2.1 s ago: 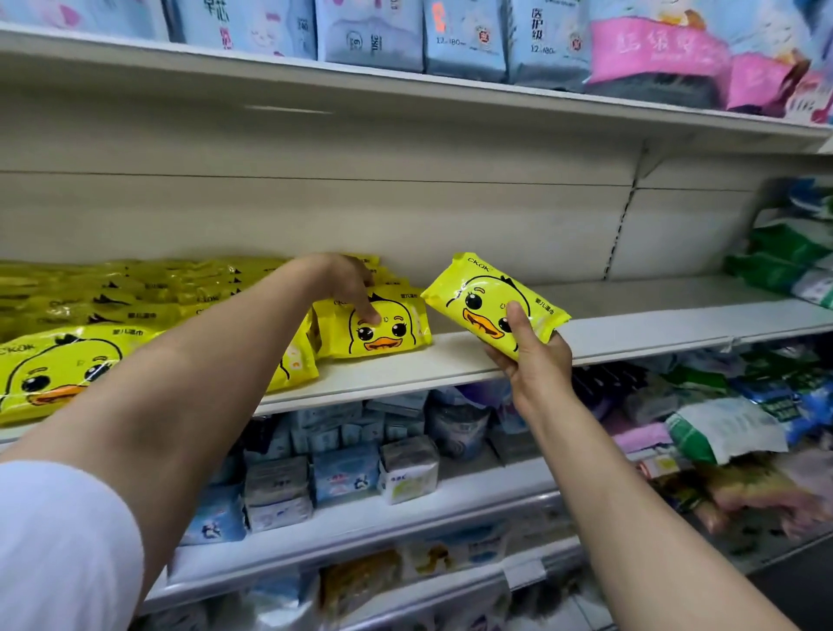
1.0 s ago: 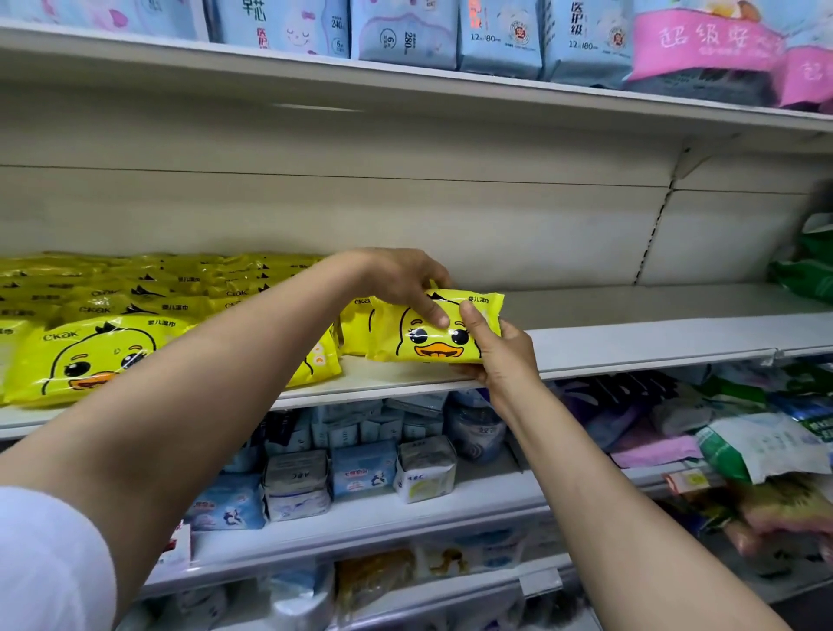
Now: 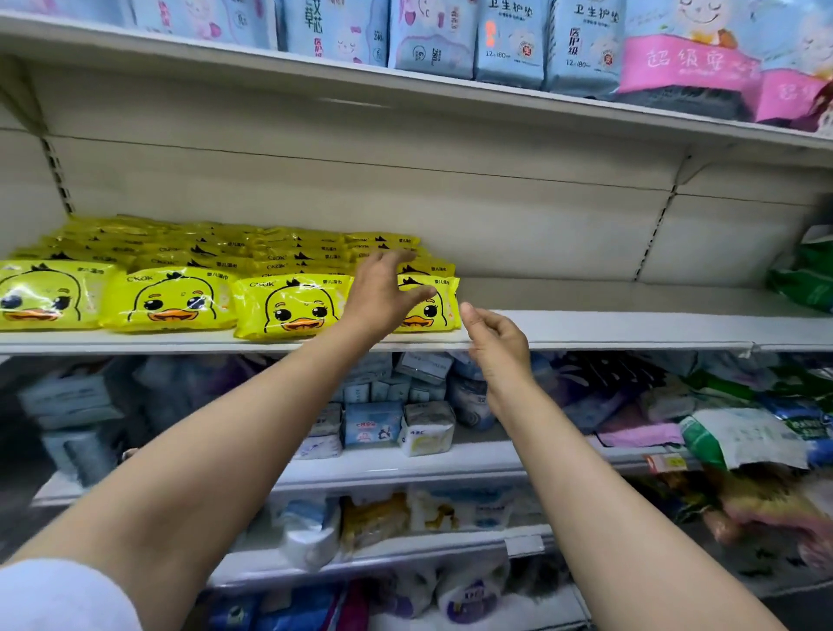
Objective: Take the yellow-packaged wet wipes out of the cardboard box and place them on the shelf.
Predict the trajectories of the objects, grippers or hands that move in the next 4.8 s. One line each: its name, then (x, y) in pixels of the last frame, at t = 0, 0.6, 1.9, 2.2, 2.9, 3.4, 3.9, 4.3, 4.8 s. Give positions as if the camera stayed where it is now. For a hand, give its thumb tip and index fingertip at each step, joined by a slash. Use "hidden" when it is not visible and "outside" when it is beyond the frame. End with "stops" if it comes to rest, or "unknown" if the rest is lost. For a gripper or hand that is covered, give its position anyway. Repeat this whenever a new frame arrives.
yellow duck wet wipes pack: hidden hidden outside outside outside outside (206, 625) (374, 497) (529, 403)
yellow duck wet wipes pack: hidden hidden outside outside outside outside outside (256, 559) (444, 403)
left hand: (434, 288)/(413, 257) (163, 534)/(155, 537) outside outside outside outside outside (266, 567)/(268, 556) (416, 397)/(408, 388)
right hand: (461, 306)/(466, 313) (209, 526)/(232, 522) outside outside outside outside (203, 624)/(222, 613) (369, 511)/(380, 490) (525, 422)/(532, 404)

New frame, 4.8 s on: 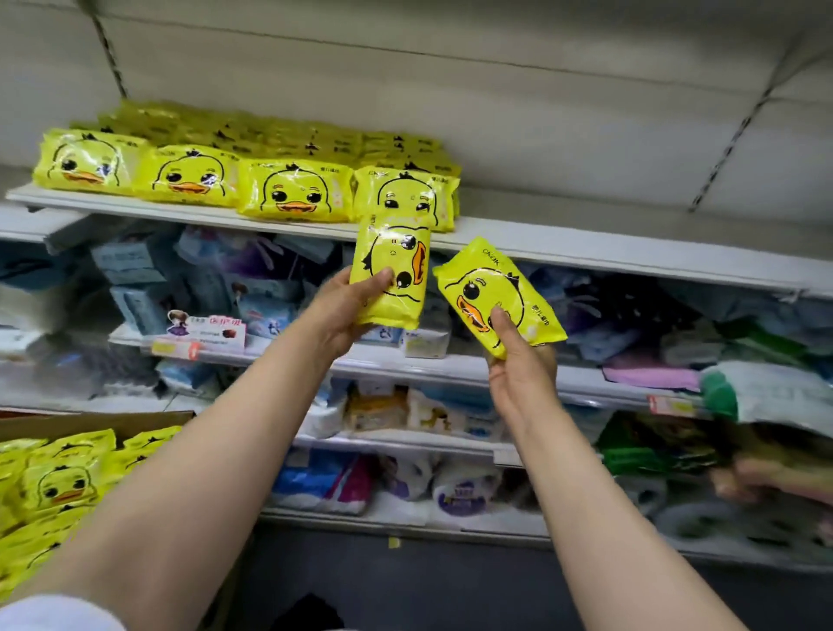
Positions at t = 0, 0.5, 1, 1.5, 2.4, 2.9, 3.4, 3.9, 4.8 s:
yellow duck wet wipes pack: (498, 298) (574, 222) (582, 159) (571, 139) (565, 152) (558, 152) (510, 166) (498, 169) (499, 177)
yellow duck wet wipes pack: (392, 271) (488, 168) (514, 117) (497, 143) (490, 150) (499, 118) stops
left hand: (390, 277)/(388, 271) (480, 170)/(470, 179) (518, 123)/(497, 125) (500, 154)/(491, 147) (488, 169)/(473, 147) (534, 105)/(513, 110) (512, 170)/(510, 158) (500, 170)/(484, 165) (494, 184)/(491, 183)
right hand: (488, 314)/(504, 301) (556, 240)/(573, 228) (576, 169)/(593, 168) (579, 150)/(589, 150) (573, 161)/(582, 163) (565, 160)/(575, 163) (542, 159)/(538, 162) (540, 151)/(528, 166) (527, 159)/(518, 165)

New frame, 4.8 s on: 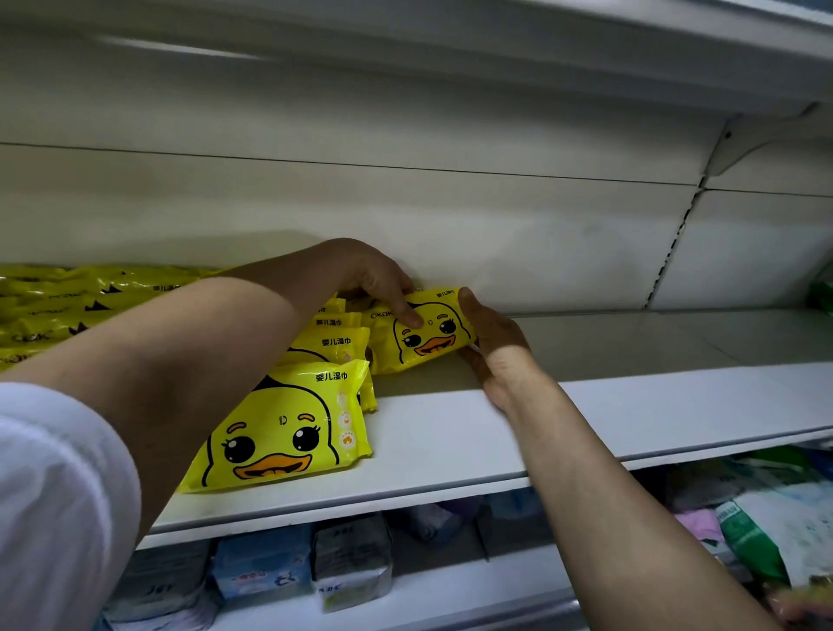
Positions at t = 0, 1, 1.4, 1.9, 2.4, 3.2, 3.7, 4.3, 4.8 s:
yellow duck wet wipes pack: (423, 329) (407, 312) (403, 311) (401, 309) (401, 323) stops
left hand: (416, 330)/(410, 321) (413, 305)/(409, 266) (418, 300)/(414, 259) (418, 298)/(410, 259) (457, 249)/(429, 223) outside unknown
right hand: (458, 295)/(446, 305) (452, 289)/(443, 306) (454, 288)/(437, 303) (454, 289)/(438, 301) (485, 296)/(476, 301) outside outside outside outside

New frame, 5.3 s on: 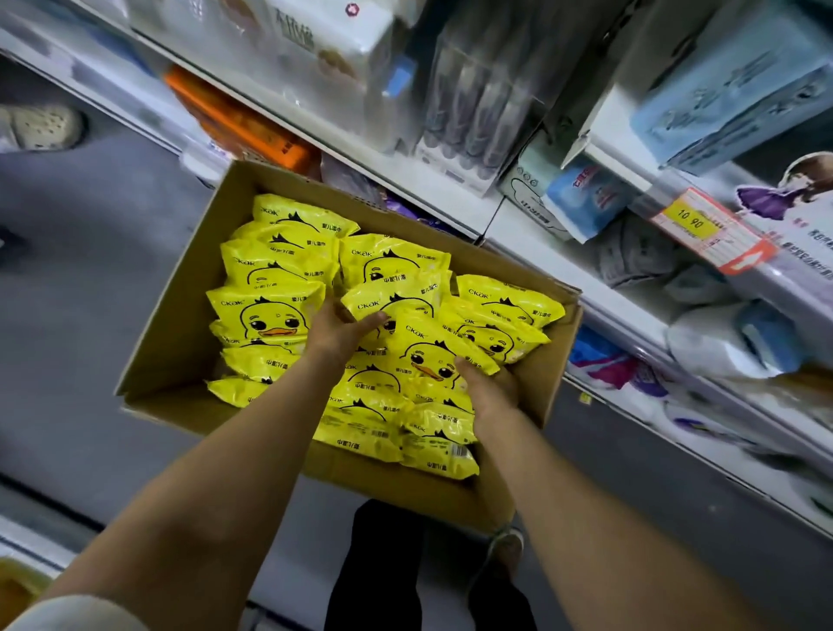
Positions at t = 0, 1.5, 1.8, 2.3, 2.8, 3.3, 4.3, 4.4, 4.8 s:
yellow duck wet wipes pack: (394, 302) outside hidden hidden hidden hidden hidden hidden hidden
yellow duck wet wipes pack: (436, 355) outside hidden hidden hidden hidden hidden hidden hidden
left hand: (386, 315)/(358, 310) outside unknown
right hand: (456, 358)/(479, 365) outside unknown

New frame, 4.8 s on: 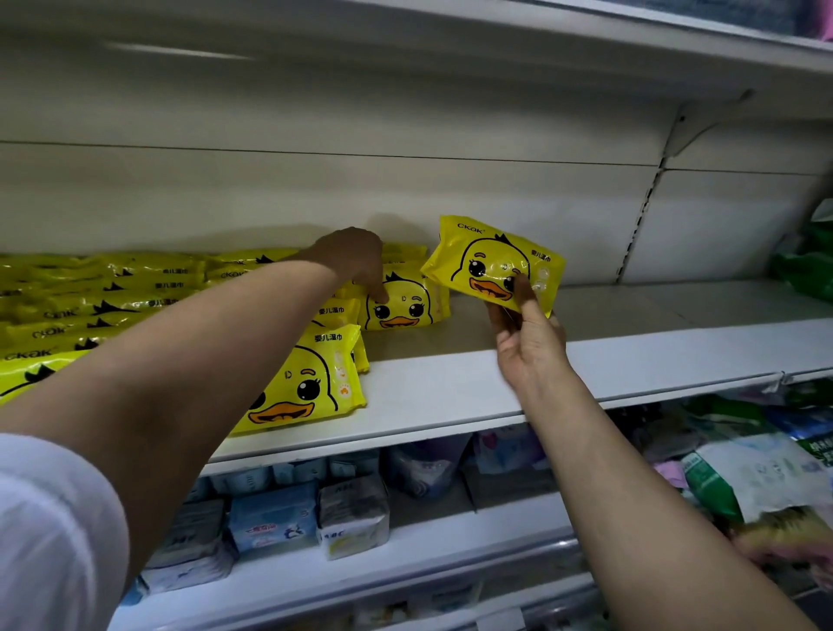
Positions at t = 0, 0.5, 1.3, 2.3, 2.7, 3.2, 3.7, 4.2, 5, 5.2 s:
yellow duck wet wipes pack: (495, 264) (482, 270) (414, 302) (416, 310) (419, 300) stops
left hand: (387, 302)/(364, 267) (429, 217)/(393, 216) (413, 297)/(412, 266) (428, 282)/(403, 245) (435, 261)/(400, 251) (338, 440)/(308, 435) outside unknown
right hand: (512, 276)/(514, 279) (499, 279)/(506, 279) (466, 292)/(472, 287) (471, 289)/(476, 282) (473, 278)/(479, 282) (417, 422)/(424, 393) outside outside outside outside

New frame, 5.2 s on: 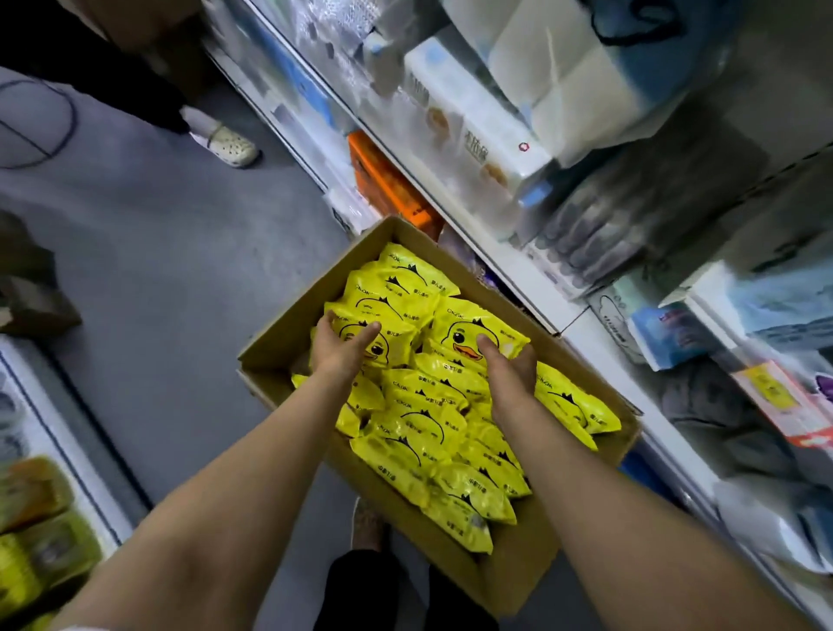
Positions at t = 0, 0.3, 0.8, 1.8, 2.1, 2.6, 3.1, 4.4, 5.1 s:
yellow duck wet wipes pack: (372, 337) (371, 338) (382, 368) (634, 491) outside hidden hidden hidden hidden
yellow duck wet wipes pack: (474, 334) (467, 336) (464, 346) outside outside hidden hidden hidden hidden
left hand: (379, 321)/(332, 311) (383, 326)/(335, 315) (381, 358)/(333, 366) (658, 584)/(605, 520) outside unknown
right hand: (481, 334)/(524, 344) (468, 331)/(514, 345) (459, 349)/(488, 358) outside outside unknown

